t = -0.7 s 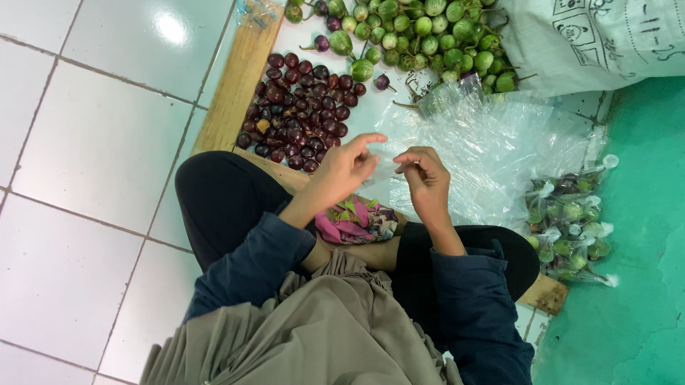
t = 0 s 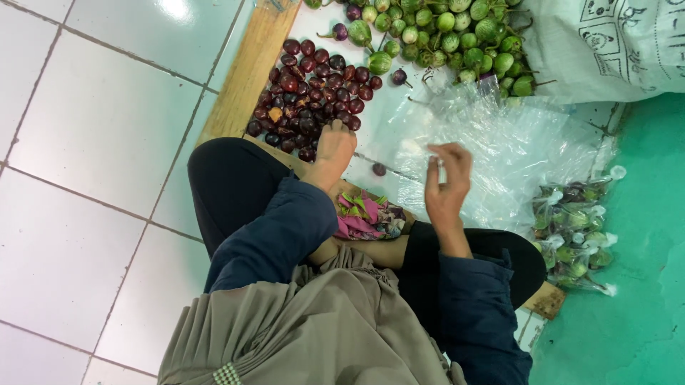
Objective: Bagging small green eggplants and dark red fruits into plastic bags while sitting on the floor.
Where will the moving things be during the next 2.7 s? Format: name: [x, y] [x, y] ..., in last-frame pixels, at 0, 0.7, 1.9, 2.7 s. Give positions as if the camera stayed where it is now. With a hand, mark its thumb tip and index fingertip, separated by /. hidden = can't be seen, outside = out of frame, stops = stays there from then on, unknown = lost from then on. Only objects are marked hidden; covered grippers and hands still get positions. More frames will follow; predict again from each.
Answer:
small clear plastic bag: [417, 158] [394, 194] [387, 172] [402, 160]
dark red fruit: hidden [362, 139] hidden [392, 177]
small yellow-green vegetable: hidden [372, 184] [387, 163] [396, 158]
left hand: [342, 144]/[345, 141] [367, 140]/[365, 131] [389, 181]/[390, 164] [390, 184]/[398, 165]
right hand: [435, 157]/[427, 146] [378, 190]/[384, 189] [396, 164]/[391, 153] [407, 159]/[398, 151]

